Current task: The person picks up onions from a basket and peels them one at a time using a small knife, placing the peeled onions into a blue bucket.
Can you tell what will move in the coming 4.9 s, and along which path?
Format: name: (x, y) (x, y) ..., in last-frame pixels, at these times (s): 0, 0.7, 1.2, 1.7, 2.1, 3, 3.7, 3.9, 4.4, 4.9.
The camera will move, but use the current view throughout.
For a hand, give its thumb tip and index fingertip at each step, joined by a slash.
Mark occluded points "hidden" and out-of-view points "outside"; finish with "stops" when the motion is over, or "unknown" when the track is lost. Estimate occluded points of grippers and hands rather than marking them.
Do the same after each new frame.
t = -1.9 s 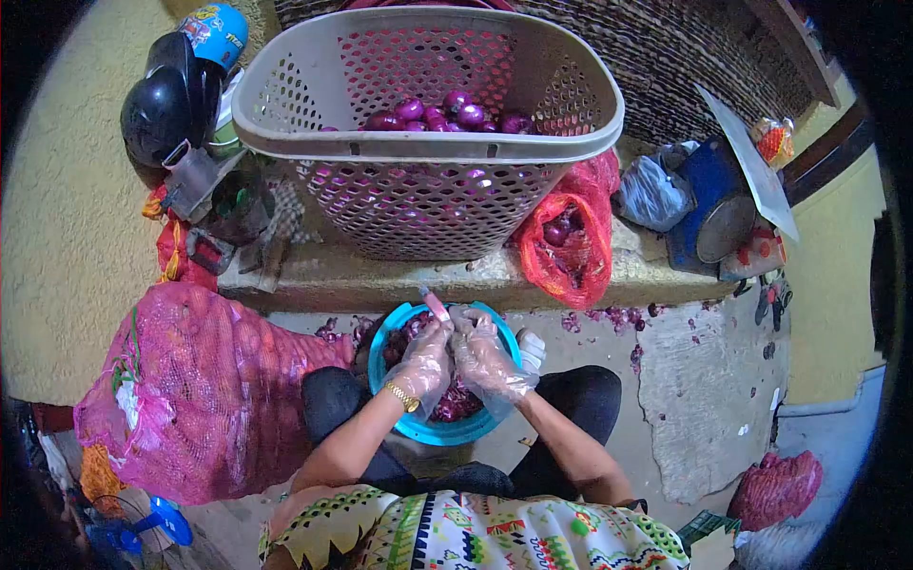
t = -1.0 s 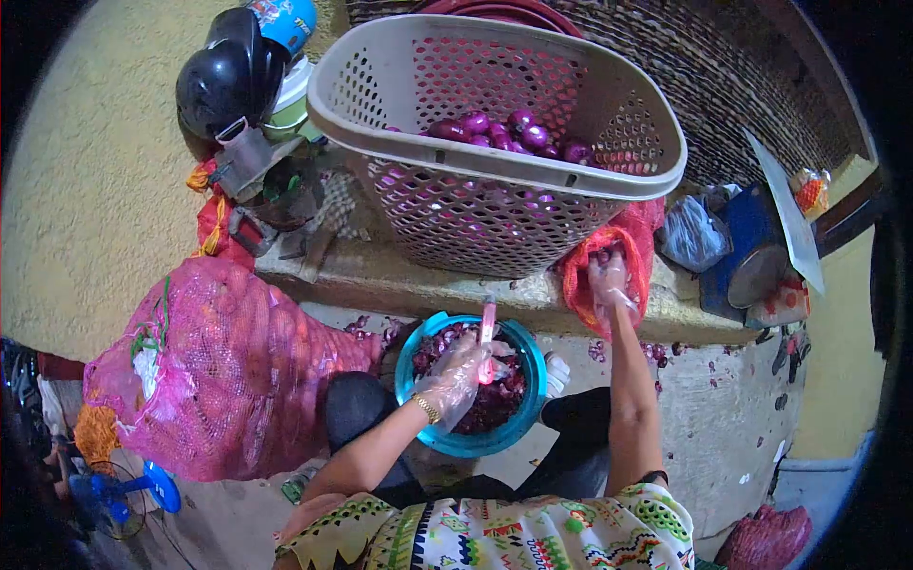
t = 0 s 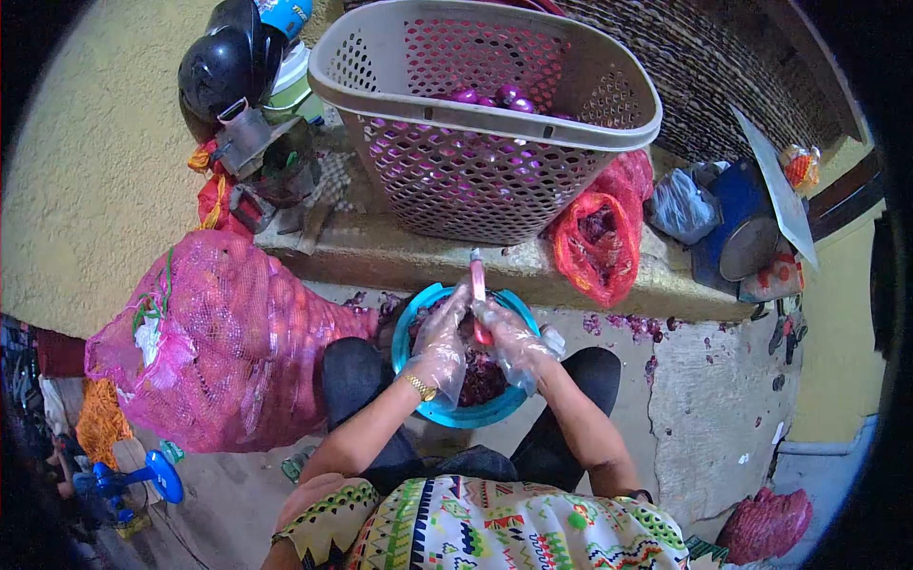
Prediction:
small pink-handled knife: (478, 292) (495, 287) (481, 293) (488, 283) (496, 286) (509, 285) (497, 284) (486, 285) (482, 281) (475, 283)
red onion: hidden (467, 311) (462, 318) (458, 316) (446, 306) (462, 295) (454, 293) (454, 304) (450, 300) (447, 298)
left hand: (467, 305)/(471, 283) (464, 311)/(467, 291) (477, 335)/(468, 300) (474, 332)/(462, 294) (457, 320)/(440, 280) (471, 297)/(466, 274) (460, 291)/(456, 275) (456, 292)/(450, 278) (441, 275)/(459, 285) (434, 274)/(455, 291)
right hand: (475, 305)/(463, 309) (491, 306)/(478, 311) (474, 303)/(473, 303) (482, 302)/(470, 305) (482, 304)/(480, 301) (485, 292)/(479, 290) (472, 293)/(478, 300) (467, 293)/(468, 292) (465, 291)/(471, 294) (454, 300)/(458, 287)

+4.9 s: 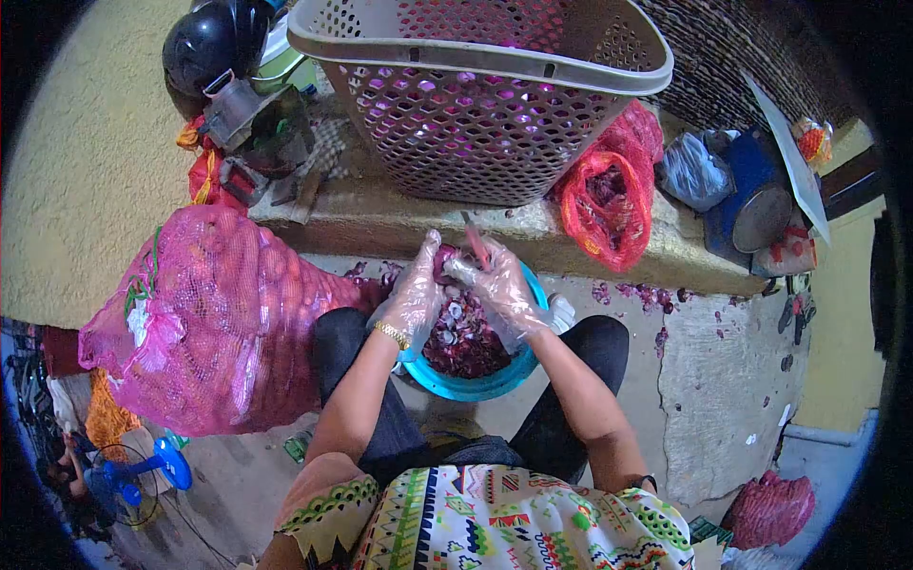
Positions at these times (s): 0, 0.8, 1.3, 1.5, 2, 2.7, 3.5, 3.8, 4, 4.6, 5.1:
small pink-handled knife: (476, 244) (483, 245) (476, 238) (483, 237) (473, 258) (475, 262) (466, 233) (468, 231) (468, 231) (468, 232) (475, 257)
red onion: (447, 262) (451, 266) (432, 258) (435, 257) (441, 261) (444, 264) (416, 248) (420, 250) (422, 252) (424, 252) (431, 253)
left hand: (432, 236)/(456, 254) (453, 241)/(455, 243) (416, 224)/(436, 237) (411, 224)/(435, 235) (414, 223)/(445, 241) (429, 225)/(456, 247) (382, 219)/(410, 228) (387, 217)/(416, 227) (389, 215)/(423, 227) (390, 215)/(425, 229) (408, 218)/(434, 232)
right hand: (453, 263)/(458, 249) (462, 261)/(473, 261) (478, 240)/(466, 258) (474, 242)/(471, 250) (451, 293)/(480, 263) (456, 287)/(484, 264) (476, 249)/(466, 248) (479, 245)/(466, 252) (477, 246)/(464, 251) (479, 245)/(468, 254) (458, 264)/(466, 245)

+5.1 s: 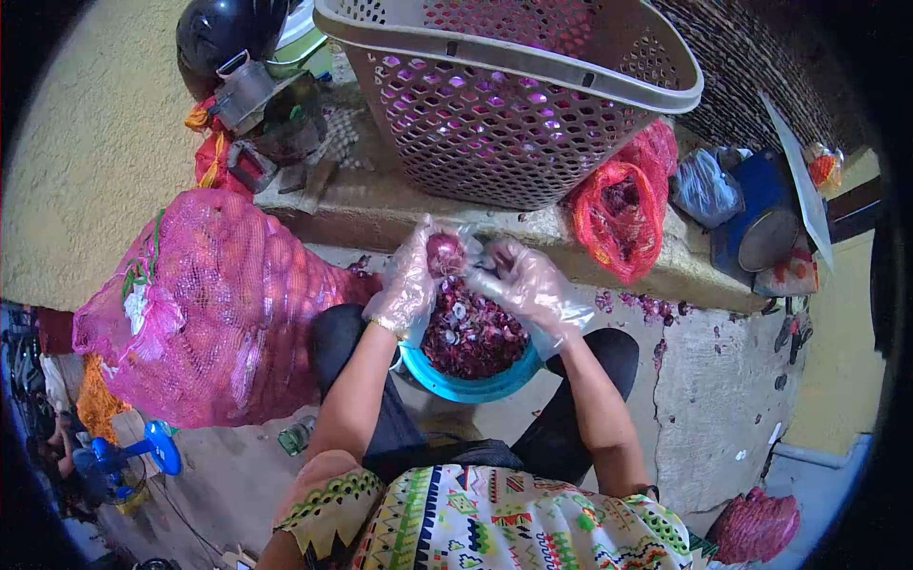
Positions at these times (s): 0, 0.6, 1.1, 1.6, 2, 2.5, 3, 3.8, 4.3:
red onion: (445, 254) (461, 265) (463, 271) (460, 272) (456, 272) (453, 264) (453, 266) (442, 254) (444, 249)
left hand: (424, 216)/(449, 232) (450, 224)/(473, 247) (452, 227)/(471, 251) (456, 242)/(464, 250) (450, 242)/(459, 254) (440, 238)/(458, 241) (444, 238)/(463, 246) (420, 230)/(444, 237) (432, 232)/(438, 233)
right hand: (476, 268)/(483, 248) (475, 290)/(504, 265) (473, 297)/(503, 268) (469, 294)/(494, 264) (465, 290)/(498, 271) (461, 284)/(493, 278) (461, 287)/(491, 272) (451, 267)/(462, 292) (456, 262)/(449, 288)

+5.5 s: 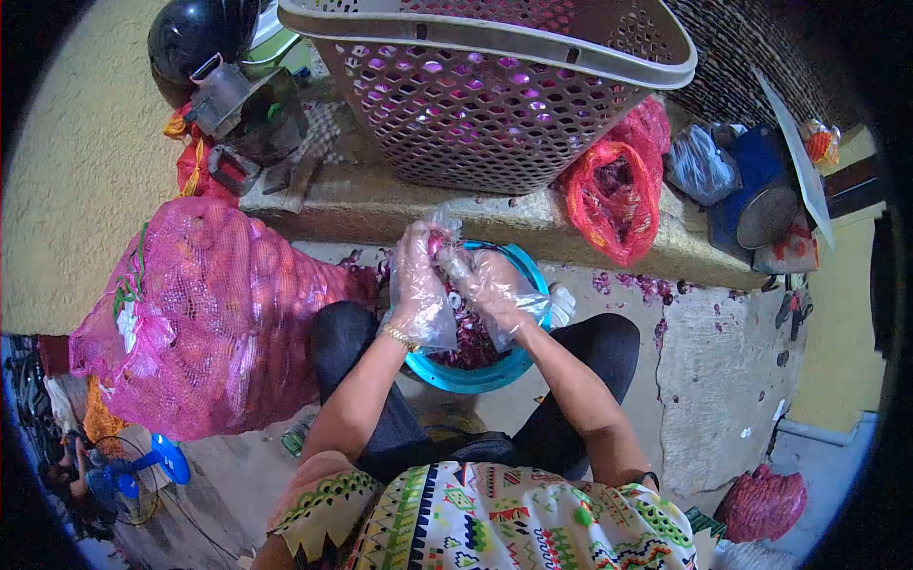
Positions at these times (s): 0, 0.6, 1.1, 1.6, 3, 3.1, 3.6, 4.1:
right hand: (443, 259)/(461, 278) (431, 274)/(462, 274) (443, 273)/(471, 264) (437, 250)/(449, 284) (439, 254)/(455, 284) (442, 253)/(462, 276) (432, 262)/(461, 262) (440, 253)/(455, 261)

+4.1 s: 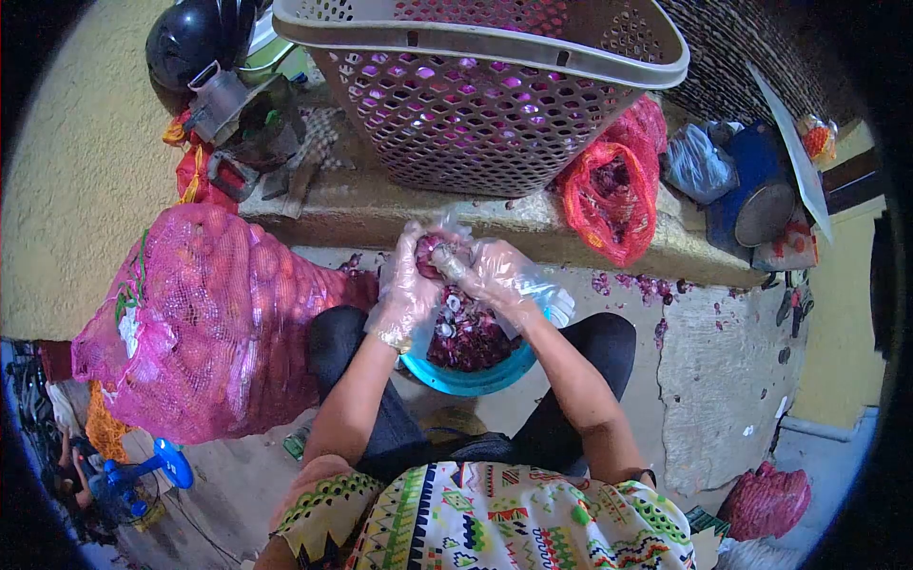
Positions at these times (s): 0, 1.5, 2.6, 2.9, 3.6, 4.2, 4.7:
red onion: (431, 255) (429, 253) (422, 252) (423, 256) (413, 255) (388, 248) (403, 250)
left hand: (412, 223)/(441, 233) (404, 229)/(422, 232) (405, 229)/(423, 223) (413, 228)/(429, 224) (396, 230)/(407, 231) (366, 223)/(385, 208) (383, 221)/(403, 216)
right hand: (437, 258)/(453, 265) (429, 264)/(455, 261) (428, 255)/(442, 274) (427, 272)/(452, 260) (420, 266)/(441, 287) (455, 287)/(490, 297) (463, 301)/(494, 290)

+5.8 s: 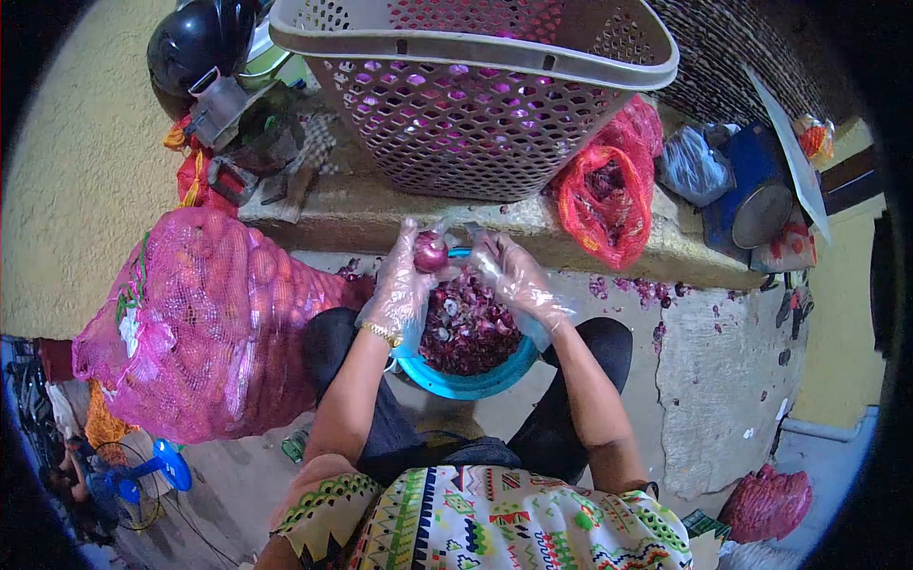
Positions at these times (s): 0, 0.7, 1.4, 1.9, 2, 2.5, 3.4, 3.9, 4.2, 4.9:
small pink-handled knife: (478, 242) (471, 251) (457, 243) (489, 269) (493, 259) (472, 259) (472, 270) stops
red onion: (429, 252) (413, 248) (418, 254) (394, 249) (398, 251) (431, 258) (443, 268) stops
left hand: (414, 221)/(433, 230) (385, 218)/(411, 228) (394, 217)/(417, 232) (363, 217)/(396, 229) (367, 219)/(401, 230) (412, 225)/(430, 231) (433, 240)/(441, 246) stops
right hand: (474, 252)/(481, 243) (478, 248)/(462, 246) (474, 256)/(461, 250) (497, 286)/(501, 277) (495, 273)/(501, 266) (467, 267)/(471, 257) (449, 293)/(481, 269) (451, 294)/(481, 272) (448, 294)/(478, 278) (447, 293)/(480, 280)

